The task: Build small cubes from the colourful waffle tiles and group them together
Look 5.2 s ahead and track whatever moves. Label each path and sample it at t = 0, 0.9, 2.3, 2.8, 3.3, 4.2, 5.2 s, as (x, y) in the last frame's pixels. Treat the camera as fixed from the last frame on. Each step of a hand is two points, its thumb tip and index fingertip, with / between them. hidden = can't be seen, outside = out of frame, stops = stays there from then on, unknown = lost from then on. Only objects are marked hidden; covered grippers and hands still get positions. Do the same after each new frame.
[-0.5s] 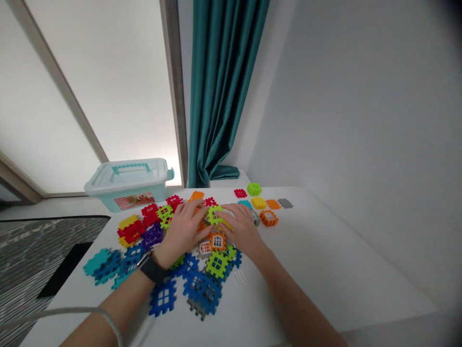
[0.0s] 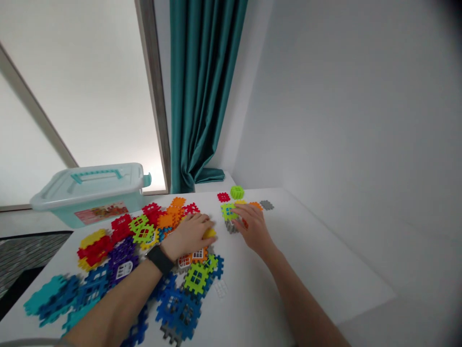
lime green window waffle tile: (230, 211) (239, 188) hidden (238, 190) stops
grey waffle tile with white window: hidden hidden hidden hidden (192, 225) (190, 224) (210, 223)
left hand: (216, 239)/(216, 227) (217, 235)/(220, 227) (217, 236)/(220, 227) (216, 233)/(219, 227) (187, 219)/(188, 218) (183, 233)/(191, 218) (201, 235)/(211, 220)
right hand: (234, 219)/(231, 212) (243, 191)/(241, 187) unknown

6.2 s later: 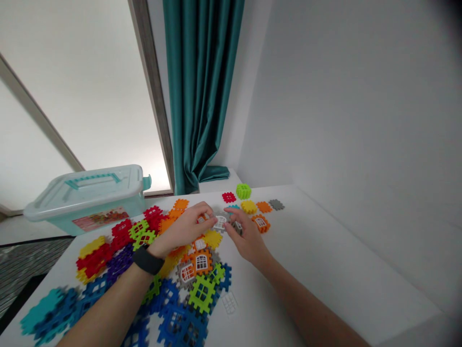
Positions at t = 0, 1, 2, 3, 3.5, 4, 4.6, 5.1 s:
grey waffle tile with white window: (220, 223) (223, 221) (221, 217) (221, 213) (223, 220) (223, 225) (226, 222) (221, 215)
left hand: (217, 219)/(212, 225) (220, 233)/(219, 213) (218, 227)/(216, 210) (217, 224)/(217, 207) (218, 224)/(222, 224) (217, 215)/(218, 226) (220, 218)/(219, 230) (218, 227)/(216, 215)
right hand: (227, 224)/(223, 212) (229, 220)/(224, 211) (227, 226)/(222, 219) (231, 224)/(224, 217) (232, 223)/(225, 221) (230, 219)/(222, 219) (236, 218)/(229, 217) (233, 223)/(226, 221)

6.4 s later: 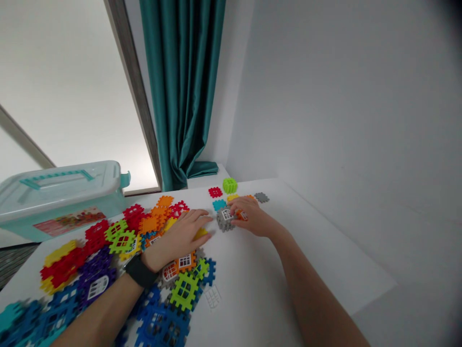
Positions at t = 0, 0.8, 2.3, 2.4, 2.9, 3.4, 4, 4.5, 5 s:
left hand: (210, 236)/(214, 222) (213, 240)/(221, 225) (216, 242)/(222, 225) (216, 242)/(222, 226) (208, 234)/(214, 220) (195, 227)/(197, 221) (144, 247)/(151, 239) (139, 253)/(146, 244) (136, 252)/(144, 242)
right hand: (233, 223)/(232, 218) (232, 223)/(231, 217) (231, 226)/(225, 217) (231, 227)/(225, 218) (227, 224)/(222, 216) (214, 226)/(208, 226) (181, 248)/(174, 250) (161, 253)/(156, 244) (162, 254)/(162, 250)

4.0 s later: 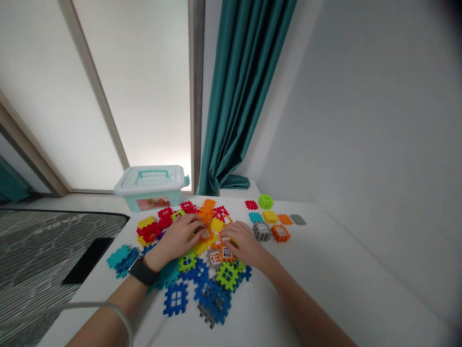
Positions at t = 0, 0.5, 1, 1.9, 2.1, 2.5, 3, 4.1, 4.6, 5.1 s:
solid orange waffle tile: (204, 218) (204, 218) (204, 218) (202, 225) (202, 226) (205, 227) (208, 236) (206, 229) (207, 229) (210, 230)
left hand: (201, 233)/(204, 229) (195, 237)/(199, 232) (193, 235)/(198, 230) (195, 236)/(198, 233) (196, 236)/(200, 228) (199, 235)/(201, 233) (200, 232)/(204, 228) (201, 237)/(201, 222) (202, 239)/(202, 222) (205, 241)/(202, 229)
right hand: (225, 242)/(220, 242) (208, 243)/(205, 235) (209, 243)/(209, 240) (212, 241)/(209, 242) (215, 239)/(209, 233) (213, 238)/(207, 231) (216, 232)/(211, 228) (216, 236)/(212, 221) (216, 238)/(213, 224) (218, 231)/(215, 224)

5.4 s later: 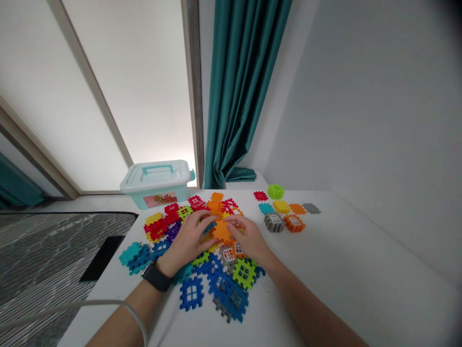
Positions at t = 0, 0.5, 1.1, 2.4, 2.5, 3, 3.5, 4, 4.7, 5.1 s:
solid orange waffle tile: (222, 230) (217, 221) (217, 221) (222, 225) (225, 226) (274, 222) (305, 208) (300, 206) stops
left hand: (215, 239)/(218, 220) (213, 230)/(213, 214) (213, 230)/(212, 214) (220, 236)/(217, 221) (224, 237)/(220, 222) (263, 236)/(262, 216) (263, 232)/(262, 234) stops
right hand: (229, 226)/(224, 223) (226, 232)/(221, 214) (227, 229)/(221, 221) (228, 235)/(222, 222) (230, 237)/(225, 222) (280, 232)/(274, 220) (311, 216)/(308, 207) (307, 214)/(301, 205) stops

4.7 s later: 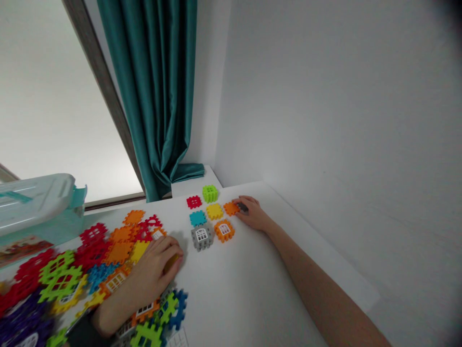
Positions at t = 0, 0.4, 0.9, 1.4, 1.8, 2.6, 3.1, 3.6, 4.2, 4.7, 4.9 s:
left hand: (181, 259)/(183, 261) (181, 259)/(183, 261) (181, 259)/(183, 261) (182, 259)/(184, 261) (182, 258)/(183, 261) (182, 260)/(183, 261) (181, 258)/(183, 261) (180, 260)/(182, 259) (132, 279)/(139, 274) (98, 298)/(103, 288) (111, 305)/(108, 288)
right hand: (237, 213)/(233, 204) (237, 214)/(232, 204) (238, 213)/(234, 205) (238, 214)/(234, 206) (237, 214)/(233, 207) (247, 213)/(240, 207) (246, 212)/(240, 209) (240, 209)/(234, 207) (170, 249)/(160, 250) (124, 284)/(114, 287) (133, 289)/(124, 288)

